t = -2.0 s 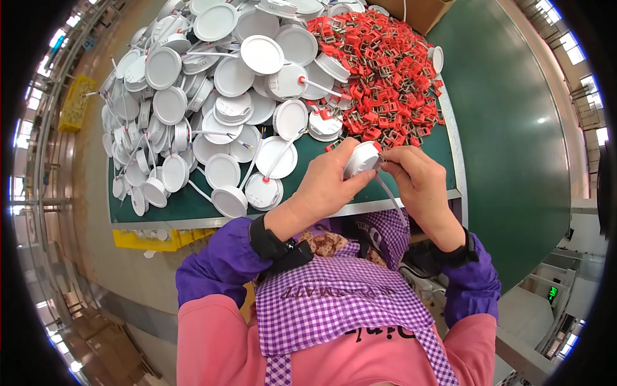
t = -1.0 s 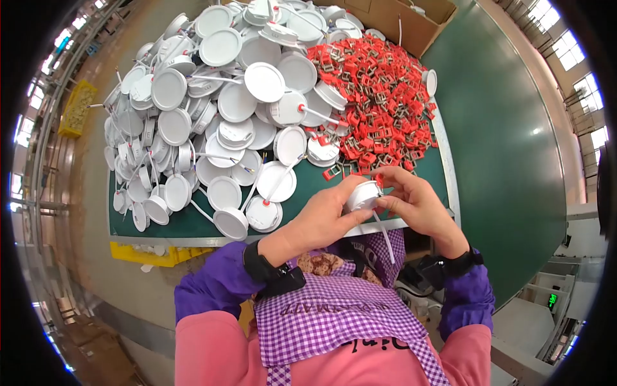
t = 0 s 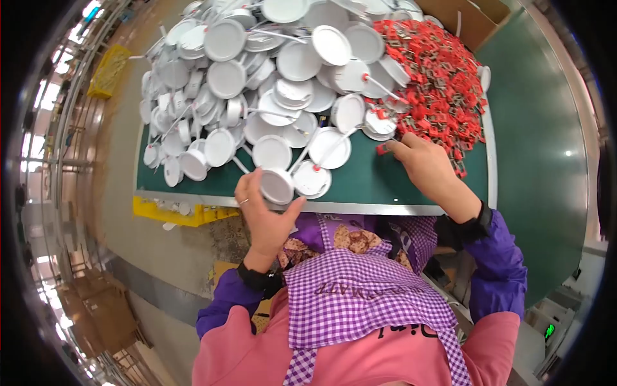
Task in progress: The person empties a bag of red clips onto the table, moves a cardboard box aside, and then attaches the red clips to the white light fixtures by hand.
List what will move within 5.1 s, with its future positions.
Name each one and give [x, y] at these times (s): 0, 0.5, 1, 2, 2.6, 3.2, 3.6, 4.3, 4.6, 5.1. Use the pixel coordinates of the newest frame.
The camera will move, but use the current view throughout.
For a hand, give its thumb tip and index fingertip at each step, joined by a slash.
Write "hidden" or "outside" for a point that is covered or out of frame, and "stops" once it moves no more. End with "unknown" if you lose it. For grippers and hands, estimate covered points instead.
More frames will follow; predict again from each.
white round light fixture: [276, 186] [259, 193] [382, 161] [409, 157] [413, 157] [393, 189] [380, 180] [371, 180] [374, 180] [373, 170]
red spring clip: [384, 149] [381, 153] [427, 157] [432, 151] [434, 155] [418, 182] [404, 181] [358, 203] [364, 203] hidden
left hand: [295, 198]/[258, 170] [286, 203]/[234, 176] [376, 155]/[383, 139] [416, 171]/[415, 148] [417, 173]/[418, 150] [396, 203]/[402, 182] [383, 197]/[384, 167] [364, 168]/[369, 152] [371, 166]/[375, 149] [376, 174]/[373, 156]
right hand: [403, 158]/[393, 146] [395, 151]/[390, 145] [424, 160]/[432, 156] [434, 170]/[438, 163] [432, 172]/[437, 167] [410, 198]/[414, 176] [415, 175]/[414, 157] [417, 162]/[411, 149] [408, 161]/[406, 153] [414, 156]/[414, 151]

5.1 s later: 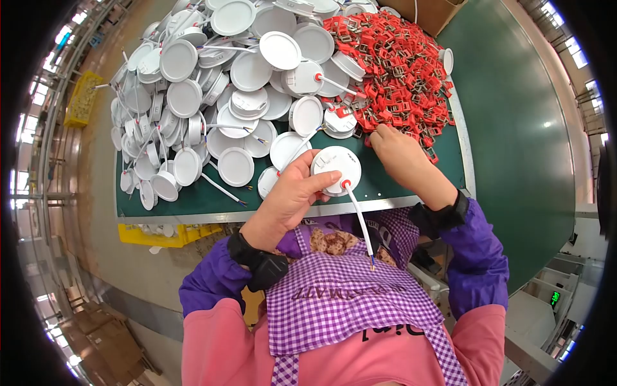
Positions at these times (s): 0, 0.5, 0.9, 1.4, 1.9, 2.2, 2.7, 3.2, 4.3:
white round light fixture: [335, 170] [351, 159] [353, 153] [361, 155] [366, 162] [371, 165] hidden hidden hidden
white round light fixture: [269, 182] [269, 182] [269, 182] [269, 182] [269, 182] [269, 182] [269, 182] [276, 186] [362, 161]
red spring clip: [369, 140] [385, 138] [379, 148] [383, 147] [392, 151] [392, 149] hidden hidden hidden
left hand: [337, 174]/[334, 155] [354, 172]/[352, 152] [361, 168]/[356, 148] [370, 171]/[365, 147] [369, 179]/[369, 155] [378, 182]/[376, 159] [263, 175]/[259, 171] [290, 204]/[266, 171] [359, 148]/[364, 136]
right hand: [379, 149]/[379, 144] [391, 142]/[390, 142] [380, 162]/[385, 153] [386, 163]/[388, 156] [385, 173]/[390, 136] [388, 167]/[386, 143] [473, 29]/[462, 26] [391, 163]/[398, 154] [398, 147]/[398, 147]

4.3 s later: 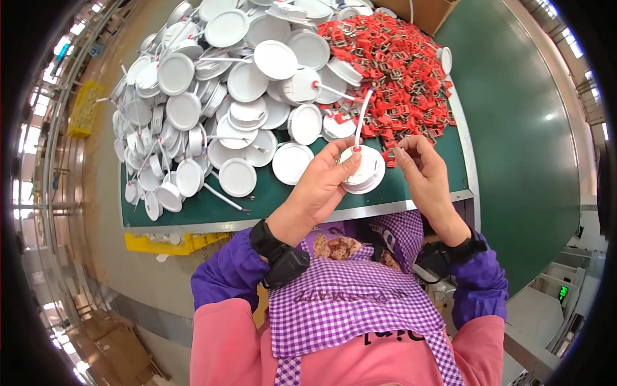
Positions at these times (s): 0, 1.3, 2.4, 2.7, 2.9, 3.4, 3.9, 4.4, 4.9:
white round light fixture: [362, 168] [376, 162] [368, 159] [363, 182] [356, 194] [339, 178] [331, 179] [337, 176] [364, 182]
red spring clip: [391, 156] [398, 149] [393, 148] [389, 172] [378, 186] hidden hidden hidden hidden
red spring clip: hidden hidden hidden hidden [393, 158] [391, 162] [384, 169] [387, 167] [391, 164]
left hand: [358, 155]/[363, 142] [381, 170]/[368, 147] [376, 171]/[365, 146] [369, 193]/[368, 170] [361, 196]/[360, 179] [337, 176]/[339, 163] [327, 174]/[330, 160] [337, 173]/[338, 157] [368, 180]/[367, 165]
right hand: [397, 152]/[397, 151] [403, 156]/[403, 149] [398, 163]/[400, 147] [388, 189]/[387, 166] [380, 196]/[378, 178] [394, 159]/[398, 150] [395, 180]/[393, 172] [387, 179]/[388, 175] [394, 159]/[390, 150]

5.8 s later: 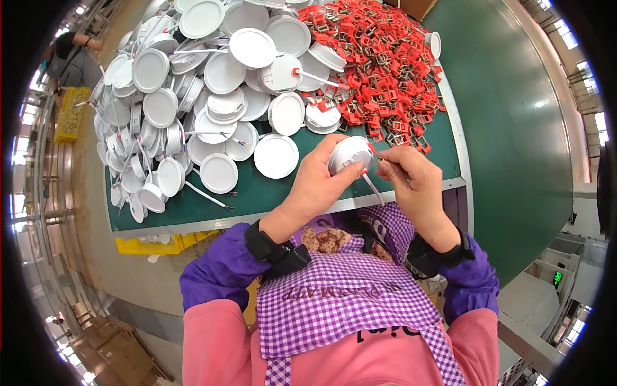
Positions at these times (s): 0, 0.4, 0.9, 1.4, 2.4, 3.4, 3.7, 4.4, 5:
white round light fixture: [351, 157] [354, 158] [352, 160] outside hidden hidden hidden hidden hidden
white round light fixture: [276, 156] [276, 156] [276, 156] [282, 155] [295, 165] [266, 145] [256, 139] stops
white round light fixture: [149, 70] [149, 70] [149, 70] [149, 70] [149, 70] [277, 148] [334, 157] [350, 157] [316, 169]
red spring clip: [373, 151] [373, 148] [375, 143] outside hidden hidden hidden hidden hidden
red spring clip: hidden hidden hidden hidden [398, 147] [392, 144] [359, 141] [369, 142] [342, 153]
left hand: [363, 165]/[355, 145] [363, 168]/[359, 145] [362, 175]/[361, 153] [293, 153]/[285, 123] [303, 176]/[286, 133] [253, 138]/[288, 136] [346, 162]/[347, 148] [365, 171]/[357, 152] [333, 184]/[325, 159]
right hand: [382, 164]/[382, 156] [376, 166]/[379, 158] [378, 164]/[376, 133] outside [402, 148]/[408, 141] [393, 129]/[391, 126] [366, 151]/[368, 145] [373, 159]/[376, 153] [368, 175]/[367, 160]

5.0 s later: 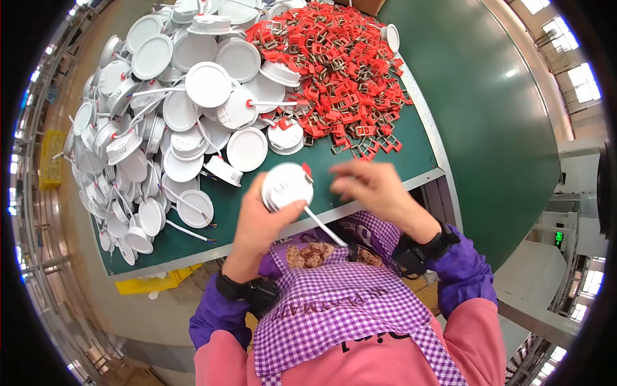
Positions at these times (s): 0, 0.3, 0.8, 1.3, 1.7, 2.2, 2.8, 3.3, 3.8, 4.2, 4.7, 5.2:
white round light fixture: [287, 188] [286, 181] [320, 198] [322, 206] [327, 202] [326, 198] [320, 192] [327, 198] [340, 165] [318, 162] [319, 158] [325, 155]
red spring clip: [308, 171] [312, 195] hidden hidden hidden hidden hidden hidden [340, 194] hidden hidden hidden
red spring clip: hidden [359, 153] [334, 170] [318, 192] [317, 192] [321, 184] [337, 162] [323, 190] [352, 137] [333, 146] [336, 145] [345, 138]
left hand: [303, 203]/[292, 179] [272, 181]/[280, 161] [321, 202]/[323, 189] [324, 208]/[324, 203] [326, 205]/[323, 199] [323, 203]/[317, 193] [320, 193]/[317, 189] [328, 198]/[320, 196] [307, 163]/[328, 158] [320, 172]/[315, 152] [324, 172]/[316, 147] [333, 168]/[328, 142]
right hand: [337, 187]/[335, 173] [361, 160]/[360, 145] [343, 168]/[341, 158] [334, 201]/[330, 191] [343, 205]/[328, 193] [342, 193]/[334, 183] [352, 167]/[348, 159] [336, 195]/[333, 187] [352, 138]/[353, 142] [341, 153]/[342, 145] [344, 162]/[345, 151] [353, 158]/[355, 149]

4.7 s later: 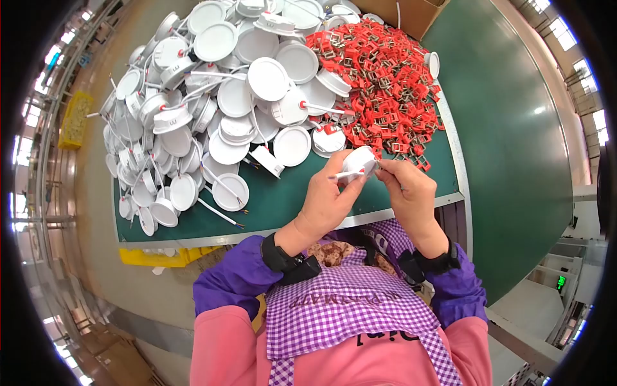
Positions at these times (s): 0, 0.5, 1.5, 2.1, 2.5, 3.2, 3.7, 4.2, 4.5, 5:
white round light fixture: [358, 165] [367, 164] [372, 167] hidden hidden hidden hidden hidden hidden hidden
white round light fixture: [292, 146] [292, 146] [292, 146] [299, 146] [297, 144] [314, 169] [314, 166] [301, 132] [264, 122] [328, 166]
red spring clip: hidden hidden hidden hidden hidden [389, 145] [388, 169] [379, 171] [340, 203] [371, 149]
left hand: [363, 178]/[359, 154] [371, 175]/[370, 151] [374, 185]/[371, 156] [308, 165]/[305, 128] [300, 167]/[295, 127] [317, 180]/[322, 144] [315, 188]/[331, 155] [311, 156]/[312, 105] [273, 133]/[271, 90] [334, 171]/[337, 147]
right hand: [382, 172]/[384, 162] [390, 169]/[393, 162] [390, 160]/[383, 145] [396, 109]/[395, 102] [375, 144]/[378, 133] [387, 139]/[391, 134] [398, 150]/[397, 152] [387, 167]/[378, 158] [347, 198]/[339, 191] [378, 151]/[380, 149]

